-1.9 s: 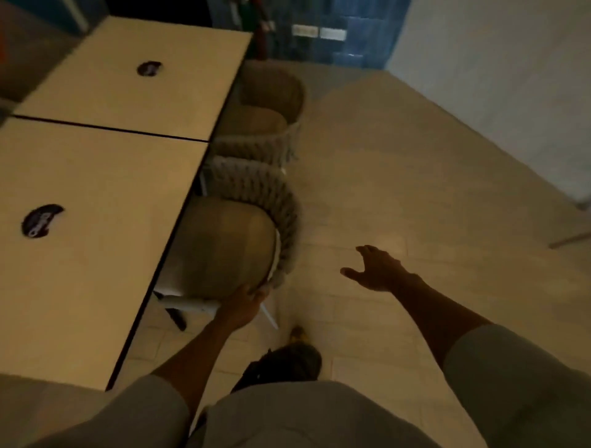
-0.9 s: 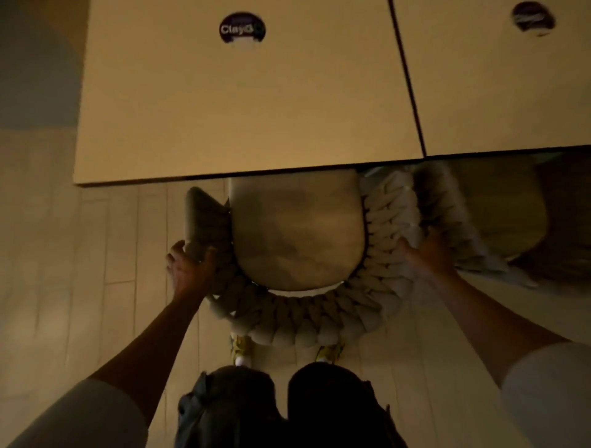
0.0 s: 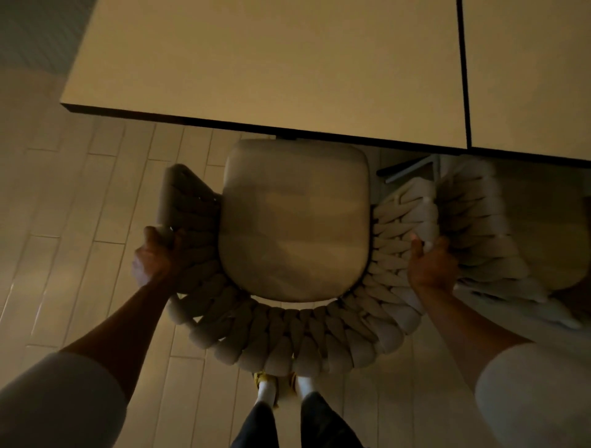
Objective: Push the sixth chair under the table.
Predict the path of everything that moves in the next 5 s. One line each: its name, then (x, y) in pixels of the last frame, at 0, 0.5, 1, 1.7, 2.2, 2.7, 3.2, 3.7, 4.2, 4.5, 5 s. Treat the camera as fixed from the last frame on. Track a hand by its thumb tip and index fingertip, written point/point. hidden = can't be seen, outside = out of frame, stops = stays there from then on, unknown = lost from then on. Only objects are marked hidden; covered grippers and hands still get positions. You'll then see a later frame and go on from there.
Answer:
woven-back beige armchair: (297, 256) (294, 263) (281, 270) (279, 274) (288, 261) (285, 265) (279, 273) (280, 268) stops
left hand: (181, 233)/(162, 239) (177, 238)/(160, 244) (156, 241)/(142, 242) (153, 245)/(138, 243) (167, 225)/(150, 227) (164, 231)/(150, 232) (156, 245)/(141, 243) (158, 235)/(141, 239) (159, 237)/(142, 241) (157, 234)/(141, 239) (162, 236)/(143, 241)
right hand: (416, 237)/(436, 247) (413, 245)/(434, 255) (397, 255)/(415, 266) (396, 259)/(415, 267) (402, 243)/(421, 253) (403, 244)/(420, 253) (399, 254)/(416, 263) stops

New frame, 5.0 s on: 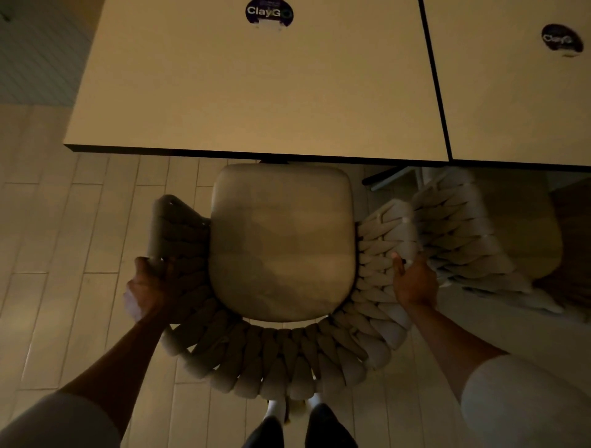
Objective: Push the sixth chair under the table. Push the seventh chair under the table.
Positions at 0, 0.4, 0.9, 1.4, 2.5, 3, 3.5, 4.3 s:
woven-back beige armchair: (283, 280) (280, 266) (272, 259) stops
woven-back beige armchair: (508, 238) (508, 238) (508, 238) (508, 238) (511, 250) (505, 251) (501, 265) (494, 277)
left hand: (172, 264)/(153, 272) (196, 280)/(158, 256) (381, 314)/(341, 271) (570, 332)/(501, 289) (506, 211)/(463, 206) (493, 218)/(470, 205) (489, 237)/(467, 226) (480, 254)/(459, 245)
right hand: (396, 257)/(414, 263) (383, 280)/(418, 270) (518, 358)/(572, 356) outside outside outside outside outside

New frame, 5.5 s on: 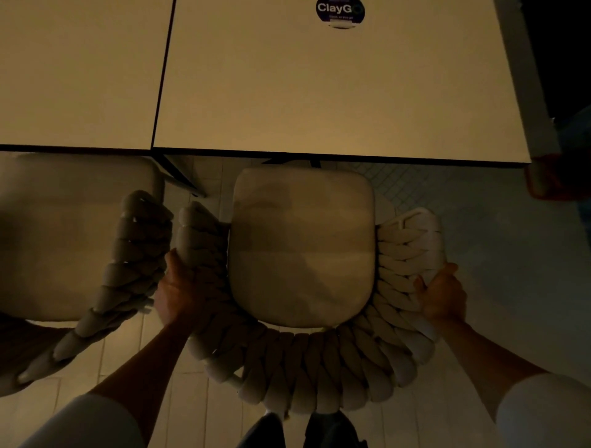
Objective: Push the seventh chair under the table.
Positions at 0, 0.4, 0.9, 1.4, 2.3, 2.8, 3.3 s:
woven-back beige armchair: (307, 288) (309, 280) (307, 274) (306, 271) (307, 276) (306, 276) (307, 283)
left hand: (199, 270)/(177, 256) (203, 260)/(180, 247) (205, 253)/(181, 243) (204, 252)/(181, 240) (205, 258)/(181, 246) (214, 257)/(180, 240) (296, 313)/(267, 270)
right hand: (416, 281)/(452, 272) (417, 273)/(452, 263) (417, 262)/(452, 250) (415, 257)/(449, 243) (416, 260)/(453, 245) (411, 261)/(450, 246) (356, 316)/(398, 285)

